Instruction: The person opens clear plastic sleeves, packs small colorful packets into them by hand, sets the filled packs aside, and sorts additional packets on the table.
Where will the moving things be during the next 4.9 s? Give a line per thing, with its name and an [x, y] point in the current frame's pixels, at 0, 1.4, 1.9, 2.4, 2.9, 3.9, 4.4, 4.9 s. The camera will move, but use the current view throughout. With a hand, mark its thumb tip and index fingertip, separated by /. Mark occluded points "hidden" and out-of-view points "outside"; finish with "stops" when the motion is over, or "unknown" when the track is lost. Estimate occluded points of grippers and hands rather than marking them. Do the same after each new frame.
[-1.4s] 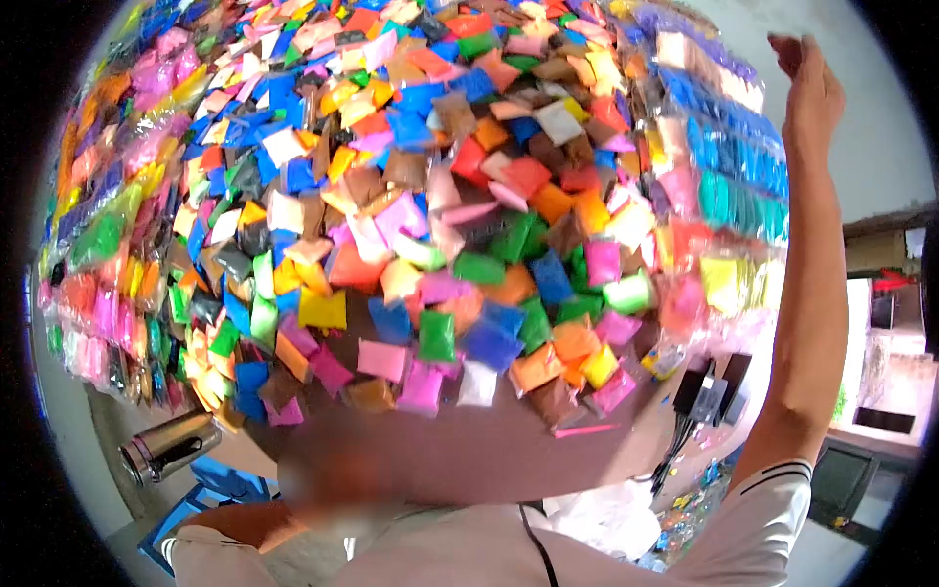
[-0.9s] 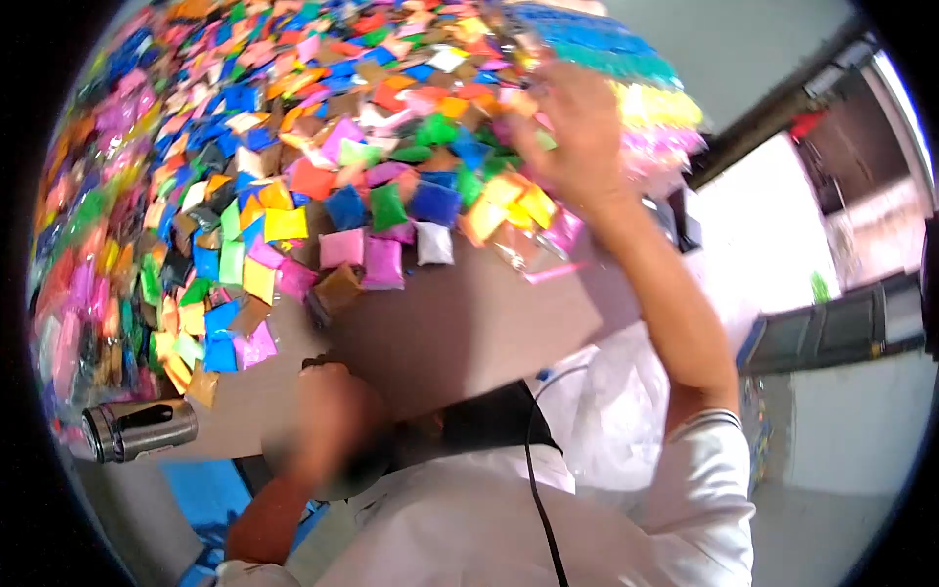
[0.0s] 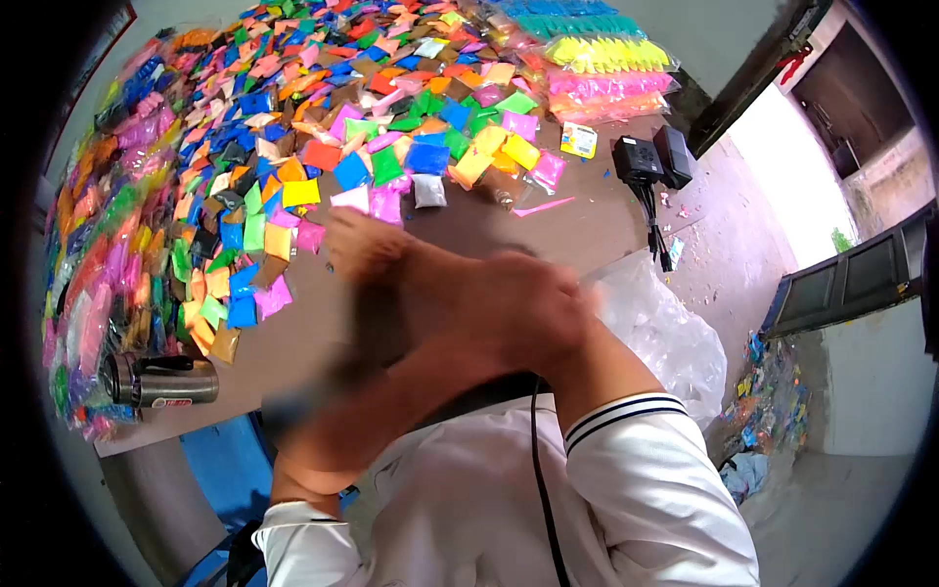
pink plastic stick tool: [543, 205] [543, 205] [543, 205] [543, 205] [493, 175] [519, 178] stops
brown clay packet: [503, 188] [503, 188] [503, 188] [503, 188] [503, 188] [452, 157] [452, 158] [422, 192]
left hand: [592, 312]/[559, 309] [356, 274]/[348, 277] [360, 279]/[351, 284] [363, 282]/[357, 264] [352, 272]/[345, 265] [353, 275]/[347, 277] stops
right hand: [346, 268]/[347, 259] [443, 152]/[476, 118] [479, 101]/[501, 85] [475, 144]/[487, 143] [498, 163]/[498, 158] [446, 156]/[444, 141] [447, 157]/[442, 144] [416, 180]/[408, 176]

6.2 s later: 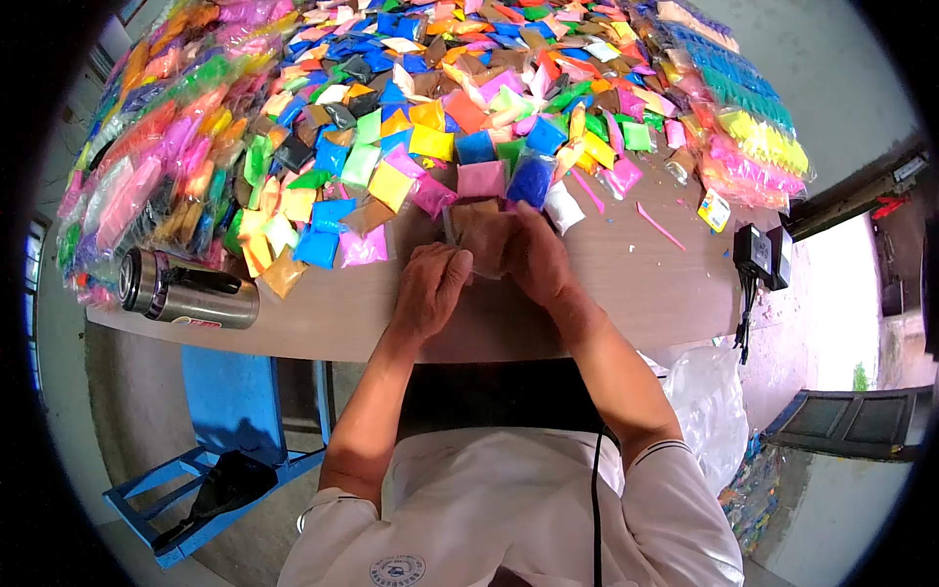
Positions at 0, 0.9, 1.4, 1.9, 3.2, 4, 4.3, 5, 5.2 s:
brown clay packet: [489, 242] [487, 238] [487, 239] [502, 246] [611, 211] [597, 195] stops
brown clay packet: hidden hidden hidden hidden hidden [615, 86] [527, 207] [474, 251] [473, 254]
left hand: [469, 255]/[461, 278] [460, 261]/[457, 286] [468, 265]/[462, 286] [469, 265]/[465, 286] [482, 273]/[473, 276] [481, 271]/[472, 273] [488, 281]/[476, 281] [483, 280]/[480, 267] [482, 282]/[480, 269]
right hand: [518, 202]/[481, 210] [501, 240]/[481, 221] [505, 237]/[481, 217] [504, 246]/[487, 223] [617, 211]/[613, 214] [615, 80]/[630, 81] [529, 207]/[515, 190] [472, 254]/[460, 241] [473, 254]/[459, 245]

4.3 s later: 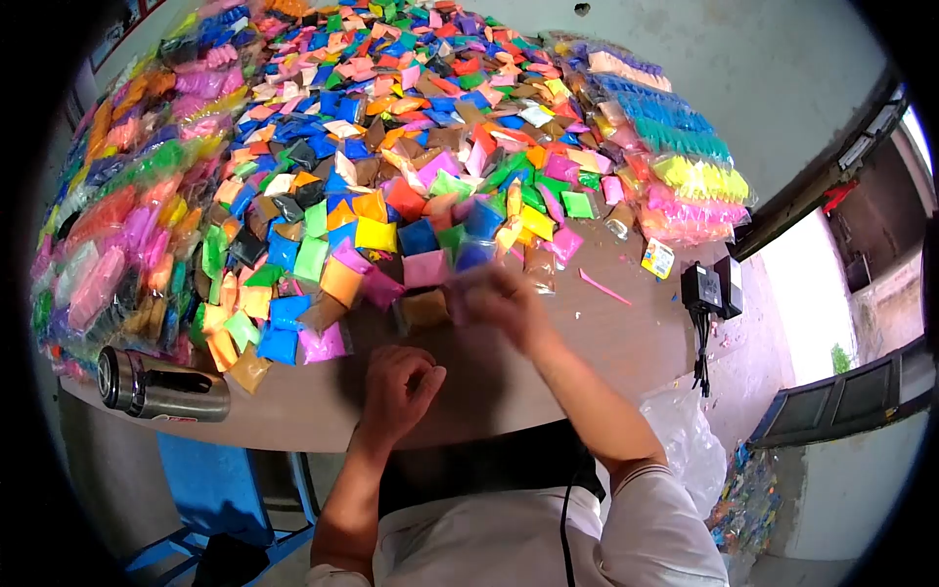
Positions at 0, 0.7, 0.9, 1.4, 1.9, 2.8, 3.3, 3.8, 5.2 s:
brown clay packet: [469, 298] [425, 344] [424, 347] [428, 352] [422, 344] [427, 347] [430, 342] [440, 341] [354, 381]
left hand: [441, 371]/[431, 371] [436, 371]/[433, 357] [435, 373]/[433, 359] [434, 374]/[437, 359] [429, 375]/[429, 365] [425, 367]/[426, 370] [439, 373]/[430, 364] [431, 368]/[425, 364] [451, 434]/[444, 420]
right hand: [471, 299]/[457, 282] [423, 347]/[411, 334] [425, 348]/[411, 338] [450, 341]/[428, 340] [427, 358]/[425, 345] [426, 343]/[418, 334] [430, 346]/[417, 328] [431, 339]/[417, 326] [347, 369]/[344, 354]

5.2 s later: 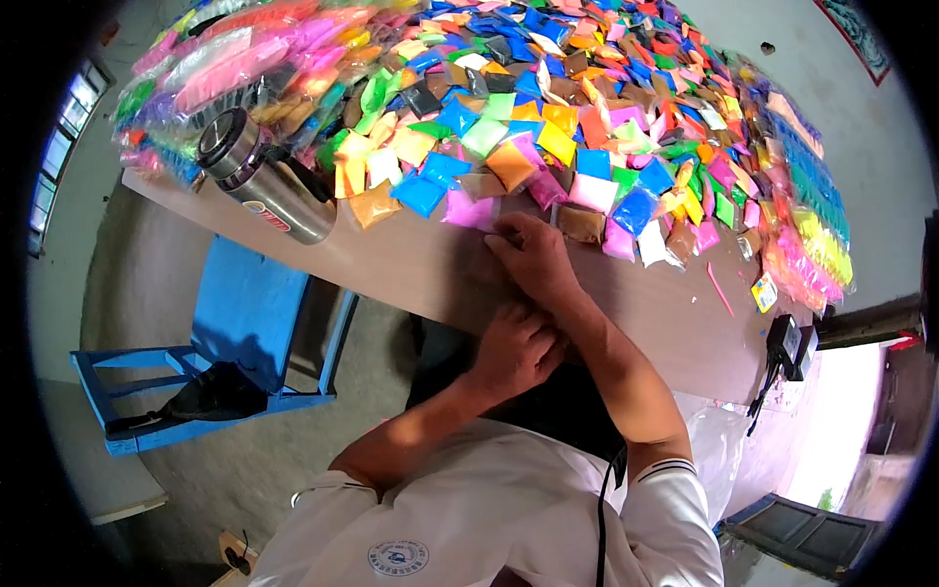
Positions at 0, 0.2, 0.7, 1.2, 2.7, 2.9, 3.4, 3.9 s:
brown clay packet: hidden hidden hidden hidden [585, 66] [626, 110] [699, 293] [571, 353]
left hand: [558, 348]/[560, 331] [559, 347]/[560, 330] [560, 346]/[556, 333] [561, 341]/[553, 337] [561, 345]/[551, 345] [560, 341]/[549, 343] [569, 342]/[554, 342] [566, 363]/[561, 354]
right hand: [492, 241]/[494, 227] [518, 233]/[521, 218] [498, 263]/[497, 256] [525, 217]/[527, 215] [582, 76]/[593, 67] [642, 117]/[638, 108] [687, 295]/[687, 290] [572, 376]/[575, 359]

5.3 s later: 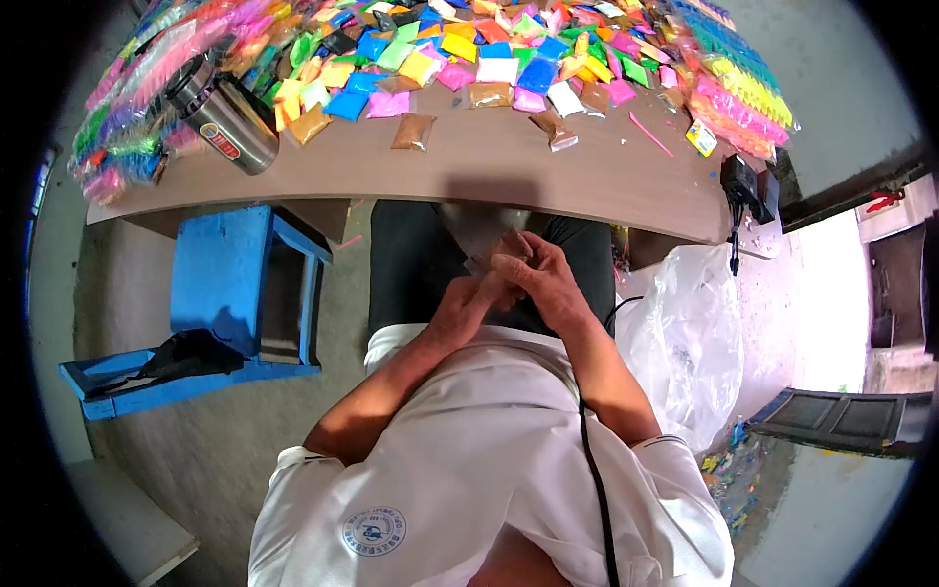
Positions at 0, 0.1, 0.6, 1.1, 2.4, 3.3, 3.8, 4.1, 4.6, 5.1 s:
brown clay packet: [503, 266] [503, 266] [500, 265] [498, 271] [505, 256] [466, 146] [437, 134] [434, 133] [429, 128] [479, 184]
left hand: [498, 273]/[505, 304] [498, 276]/[506, 304] [495, 274]/[508, 308] [475, 257]/[504, 290] [490, 272]/[503, 306] [474, 255]/[475, 291] [465, 253]/[470, 280] [465, 252]/[471, 279] [465, 253]/[469, 278] [458, 248]/[471, 276]
right hand: [501, 256]/[497, 257] [497, 261]/[497, 260] [513, 256]/[491, 248] [509, 265]/[501, 253] [503, 261]/[489, 238] [475, 153]/[469, 133] [455, 142]/[447, 125] [442, 141]/[442, 124] [402, 124]/[422, 104] [483, 177]/[488, 168]

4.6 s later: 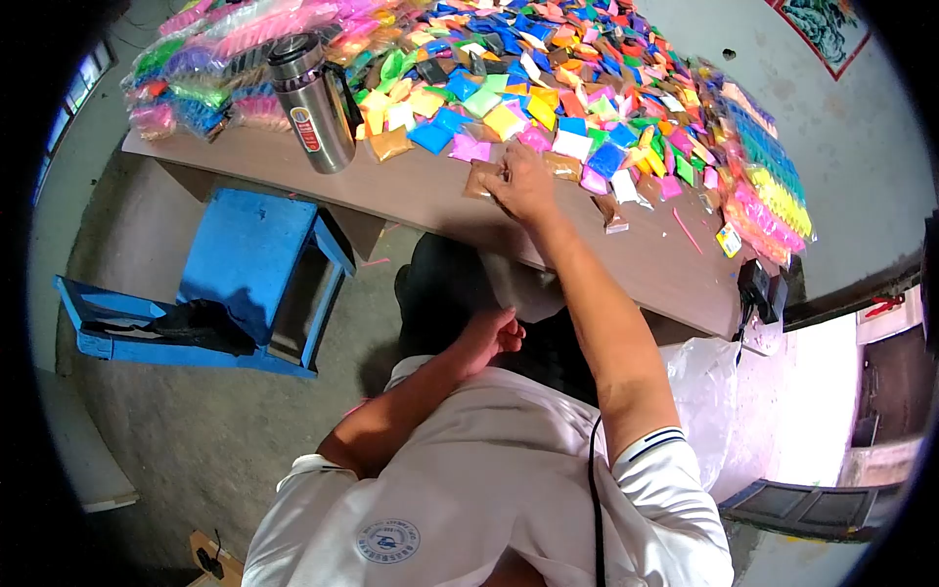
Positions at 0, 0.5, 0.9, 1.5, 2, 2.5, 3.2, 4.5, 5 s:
pink plastic stick tool: [687, 230] [687, 230] [687, 230] [687, 230] [684, 226] [654, 289] [620, 280] stops
brown clay packet: [506, 185] [546, 251] [589, 309] [586, 285] [582, 278] stops
left hand: [511, 307]/[509, 330] [509, 301]/[513, 329] [567, 309]/[567, 333] [588, 280]/[586, 300] [582, 277]/[577, 300] [588, 278]/[587, 289] [591, 278]/[592, 294] [584, 281]/[589, 289] [580, 284]/[582, 294]
right hand: [483, 174]/[505, 161] [552, 246]/[556, 238] [599, 310]/[602, 314] [694, 239]/[695, 238] [683, 230]/[686, 230] [649, 286]/[637, 282] [607, 278]/[599, 279] [603, 271]/[602, 267] [598, 267]/[597, 267]

